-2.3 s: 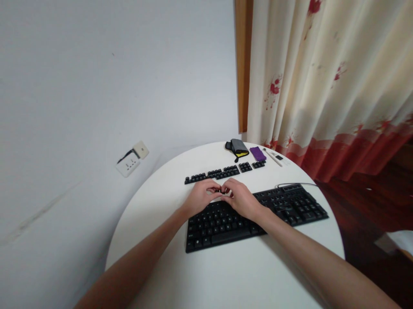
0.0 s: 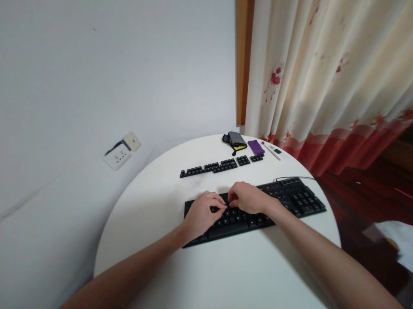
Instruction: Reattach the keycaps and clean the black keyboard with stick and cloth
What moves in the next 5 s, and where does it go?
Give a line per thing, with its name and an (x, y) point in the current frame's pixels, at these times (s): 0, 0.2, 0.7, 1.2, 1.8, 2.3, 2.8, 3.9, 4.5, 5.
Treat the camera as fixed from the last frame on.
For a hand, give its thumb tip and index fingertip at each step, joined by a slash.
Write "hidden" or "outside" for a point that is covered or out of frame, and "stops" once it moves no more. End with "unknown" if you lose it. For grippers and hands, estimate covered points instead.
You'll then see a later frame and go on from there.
black keyboard: (253, 214) (253, 214) (253, 214) (252, 212) (234, 215) stops
black keycap: hidden hidden hidden hidden hidden (215, 172) hidden (217, 189) (219, 201) (219, 206)
black keycap: hidden hidden hidden hidden hidden (219, 171) hidden (222, 189) (227, 190) (225, 202)
left hand: (225, 209)/(228, 211) (223, 210)/(230, 212) (226, 214)/(230, 215) (233, 241)/(231, 196) (215, 206)/(212, 189) (210, 184)/(212, 180) (219, 175)/(221, 170) (224, 193)/(225, 192) (219, 203)/(222, 201) (221, 206)/(224, 207)
right hand: (232, 205)/(230, 205) (233, 207)/(231, 206) (230, 207)/(233, 201) (234, 184)/(236, 188) (233, 181)/(236, 187) (232, 182)/(235, 187) (233, 181)/(235, 185) (221, 193)/(223, 191) (230, 191)/(225, 191) (227, 203)/(225, 204)

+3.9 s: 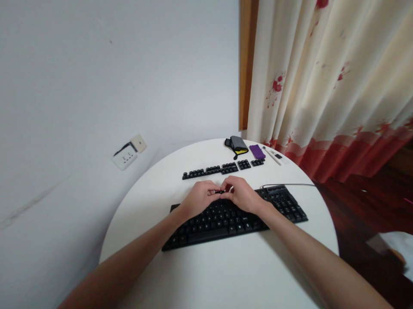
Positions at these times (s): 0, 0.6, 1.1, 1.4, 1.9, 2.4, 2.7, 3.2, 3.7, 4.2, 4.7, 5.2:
black keycap: (217, 191) (219, 203) (219, 207) (220, 207) (221, 208) hidden hidden hidden hidden hidden hidden hidden
black keycap: (222, 191) (227, 193) (225, 204) (224, 206) (224, 206) (223, 208) hidden hidden hidden hidden hidden hidden
black keycap: hidden hidden hidden hidden hidden hidden hidden (223, 173) (223, 173) (223, 173) (223, 173) (225, 184)
left hand: (224, 195)/(225, 194) (219, 205)/(221, 203) (220, 208)/(224, 209) (220, 208)/(225, 209) (221, 208)/(225, 211) (223, 214)/(222, 217) (222, 216)/(219, 218) (221, 212)/(217, 219) (215, 191)/(219, 190) (222, 175)/(225, 172) (223, 176)/(225, 174) (225, 186)/(228, 181)
right hand: (221, 195)/(223, 193) (230, 194)/(225, 194) (227, 205)/(224, 206) (226, 208)/(224, 209) (226, 208)/(224, 209) (225, 208)/(224, 211) (224, 208)/(225, 205) (224, 209)/(227, 203) (236, 182)/(233, 181) (231, 175)/(227, 171) (229, 173)/(227, 172) (230, 180)/(228, 180)

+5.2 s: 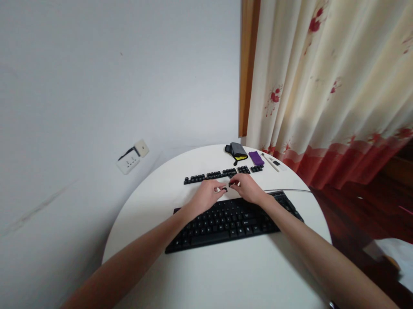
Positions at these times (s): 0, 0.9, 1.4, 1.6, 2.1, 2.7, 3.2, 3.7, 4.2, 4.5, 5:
black keycap: (226, 189) (233, 209) (233, 212) hidden hidden hidden hidden hidden hidden hidden hidden
black keycap: (231, 184) (235, 208) (235, 209) (235, 209) hidden hidden hidden hidden hidden hidden hidden
black keycap: hidden (232, 175) (232, 175) (232, 175) (232, 175) (232, 175) (233, 177) (233, 188) (244, 206) stops
black keycap: hidden (236, 175) (236, 175) (236, 175) (236, 175) (236, 175) (237, 177) (241, 183) (247, 200) (247, 203) (246, 206)
left hand: (226, 190)/(228, 186) (232, 212)/(235, 211) (233, 215)/(233, 216) (234, 218)/(234, 215) (236, 219)/(235, 219) (228, 181)/(230, 177) (231, 177)/(231, 179) (234, 188)/(234, 191) (243, 207)/(245, 210) (244, 209)/(244, 212) (244, 212)/(246, 214)
right hand: (230, 185)/(229, 185) (239, 210)/(236, 211) (240, 211)/(237, 212) (237, 210)/(237, 212) (237, 212)/(239, 208) (241, 184)/(238, 173) (240, 181)/(236, 179) (242, 184)/(240, 182) (249, 204)/(245, 202) (250, 207)/(246, 206) (250, 209)/(246, 212)

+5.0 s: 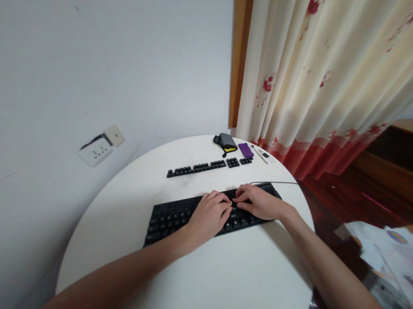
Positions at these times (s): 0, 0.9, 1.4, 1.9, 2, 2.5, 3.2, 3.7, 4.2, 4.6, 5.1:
black keycap: hidden hidden hidden hidden (232, 167) (230, 165) (232, 174) (248, 198) (248, 199) (248, 200) hidden
black keycap: hidden hidden hidden hidden hidden hidden (232, 164) (238, 170) (249, 196) (249, 198) hidden
left hand: (232, 208)/(234, 209) (234, 213)/(237, 210) (233, 213)/(237, 210) (232, 206)/(237, 205) (231, 192)/(235, 191) (230, 168)/(230, 165) (232, 173)/(232, 175) (245, 198)/(247, 200) (246, 200)/(247, 203) stops
right hand: (238, 205)/(233, 207) (241, 206)/(236, 205) (241, 204)/(237, 207) (243, 201)/(236, 200) (245, 191)/(238, 188) (237, 167)/(234, 164) (233, 165)/(233, 167) (239, 170)/(237, 169) (251, 198)/(247, 197) (253, 200)/(246, 199) (252, 191)/(246, 189)

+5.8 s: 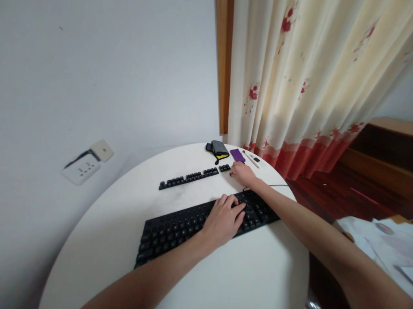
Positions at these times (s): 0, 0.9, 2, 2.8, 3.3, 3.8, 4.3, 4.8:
black keycap: (231, 174) (250, 200) hidden hidden hidden hidden hidden hidden
black keycap: hidden hidden (238, 170) (237, 170) (237, 170) (237, 172) (253, 186) (255, 201)
black keycap: hidden hidden (242, 169) (240, 168) (240, 168) (240, 169) (251, 173) (260, 197)
left hand: (244, 213)/(247, 206) (243, 211)/(248, 204) (239, 197)/(242, 192) (238, 169)/(237, 170) (238, 172)/(238, 171) (236, 173)/(237, 172) (252, 187)/(253, 187) (255, 201)/(257, 202)
right hand: (232, 175)/(230, 176) (249, 203)/(247, 203) (254, 190)/(249, 189) (241, 169)/(237, 168) (242, 170)/(238, 168) (241, 172)/(237, 171) (251, 177)/(248, 174) (259, 201)/(257, 201)

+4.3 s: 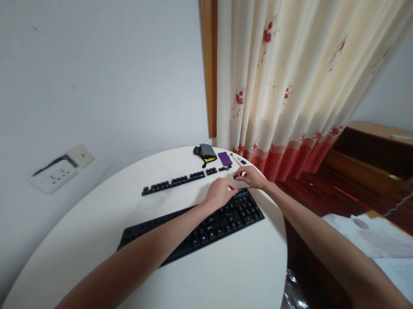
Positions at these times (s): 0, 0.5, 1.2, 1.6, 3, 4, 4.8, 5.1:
black keycap: (237, 190) (238, 204) (239, 205) hidden hidden hidden hidden hidden
black keycap: (236, 177) (242, 200) (242, 203) (241, 204) hidden hidden hidden hidden
left hand: (236, 190)/(237, 190) (238, 204)/(240, 205) (238, 208)/(242, 206) (239, 209)/(242, 206) (237, 210)/(240, 206) (237, 211)/(240, 207) (235, 207)/(239, 203) (217, 202)/(221, 199)
right hand: (236, 180)/(234, 178) (243, 204)/(240, 204) (245, 204)/(242, 205) (247, 207)/(240, 206) (249, 198)/(244, 197) (249, 201)/(246, 205) (257, 194)/(251, 192) (248, 203)/(243, 201)

